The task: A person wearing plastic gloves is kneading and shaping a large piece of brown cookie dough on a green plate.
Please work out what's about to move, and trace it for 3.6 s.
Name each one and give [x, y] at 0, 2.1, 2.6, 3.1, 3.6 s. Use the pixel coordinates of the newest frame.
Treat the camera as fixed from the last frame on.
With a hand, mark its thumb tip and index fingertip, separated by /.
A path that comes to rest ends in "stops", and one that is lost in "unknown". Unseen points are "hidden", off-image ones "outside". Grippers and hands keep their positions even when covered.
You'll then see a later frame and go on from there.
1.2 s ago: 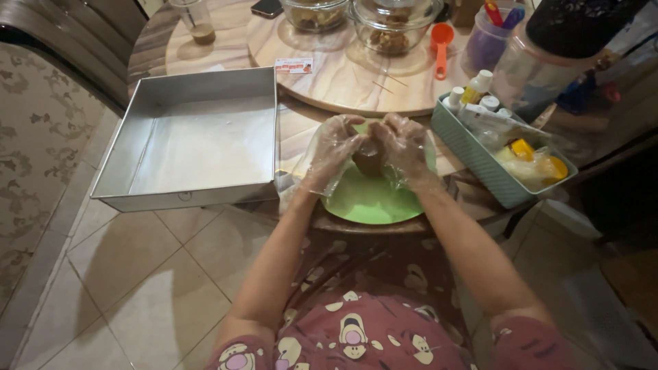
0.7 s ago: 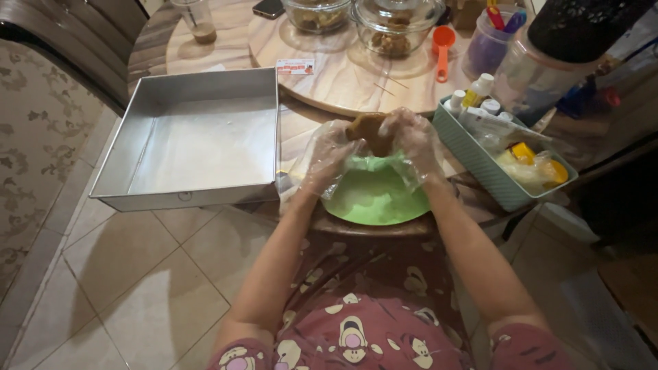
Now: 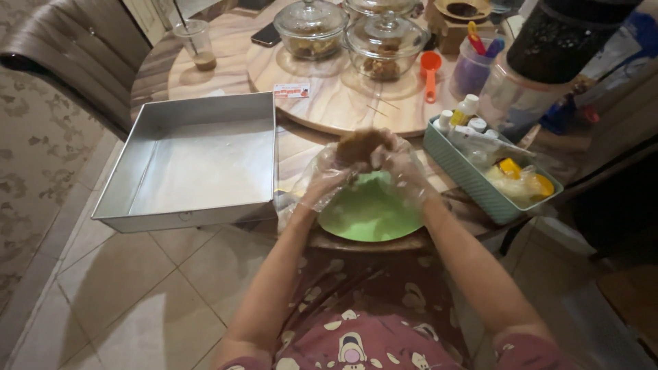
brown cookie dough: [362, 148] [367, 156] [360, 171] [370, 156] [362, 177]
left hand: [357, 170]/[356, 158] [351, 170]/[358, 165] [329, 161]/[349, 159] [363, 158]/[363, 152] [334, 157]/[347, 159]
right hand: [362, 154]/[359, 148] [366, 143]/[367, 139] [353, 152]/[357, 142] [408, 141]/[393, 138] [356, 165]/[358, 154]

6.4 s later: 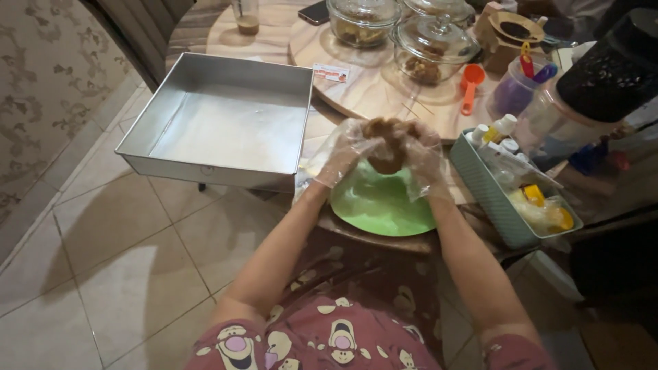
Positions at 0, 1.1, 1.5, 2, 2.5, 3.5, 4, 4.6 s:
brown cookie dough: [385, 147] [383, 157] [386, 162] [392, 159] [400, 154] [394, 161] [387, 162] [398, 161]
left hand: [357, 133]/[370, 124] [386, 136]/[384, 128] [392, 142]/[387, 130] [395, 162]/[392, 153] [392, 162]/[384, 160] [387, 158]/[392, 151] [391, 144]/[391, 142] [393, 167]/[385, 156]
right hand: [387, 134]/[387, 134] [384, 143]/[386, 134] [392, 145]/[389, 139] [382, 158]/[381, 140] [389, 150]/[394, 133] [394, 163]/[394, 151] [391, 145]/[386, 136] [405, 147]/[408, 124]

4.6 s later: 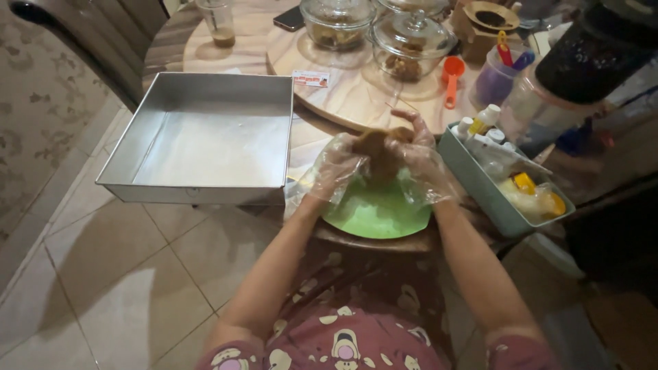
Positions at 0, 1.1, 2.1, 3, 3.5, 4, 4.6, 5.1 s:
brown cookie dough: [380, 152] [376, 165] [376, 166] [369, 163] [384, 178] [382, 173] [384, 178] [386, 180]
left hand: [376, 159]/[368, 149] [343, 176]/[342, 168] [350, 199]/[335, 193] [381, 190]/[371, 188] [392, 199]/[394, 184] [394, 196]/[385, 165] [400, 197]/[387, 182] [403, 198]/[388, 182]
right hand: [386, 138]/[387, 115] [383, 185]/[376, 168] [385, 184]/[373, 185] [373, 180]/[367, 164] [384, 163]/[389, 155] [373, 179]/[379, 172] [381, 171]/[379, 168] [394, 195]/[394, 179]

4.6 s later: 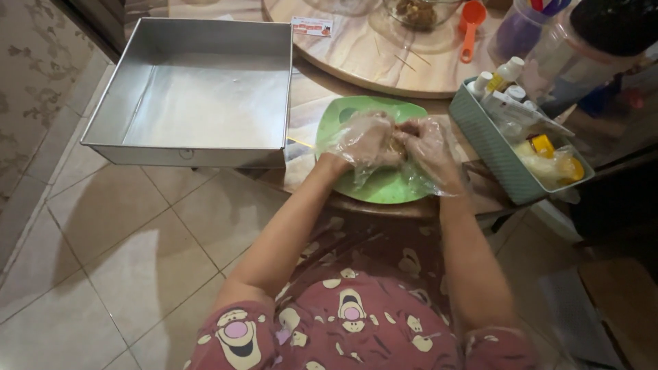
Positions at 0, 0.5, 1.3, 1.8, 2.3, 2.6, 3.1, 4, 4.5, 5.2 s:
brown cookie dough: [393, 145] [395, 147] [381, 144] [377, 143] [377, 143] [377, 143] [377, 143] [381, 146] [377, 145] [375, 144]
left hand: [409, 166]/[396, 149] [413, 167]/[397, 150] [376, 159]/[377, 120] [367, 67]/[357, 51] [371, 61]/[369, 32] [440, 194]/[423, 139] [430, 191]/[432, 194] [378, 172]/[379, 136] [374, 137]/[370, 124] [378, 127]/[371, 121]
right hand: [389, 138]/[387, 135] [402, 163]/[402, 146] [391, 157]/[389, 129] [359, 150]/[367, 135] [385, 143]/[383, 123] [474, 84]/[465, 63] [416, 98]/[426, 70] [380, 120]/[386, 124] [367, 136]/[374, 126] [358, 142]/[360, 123]

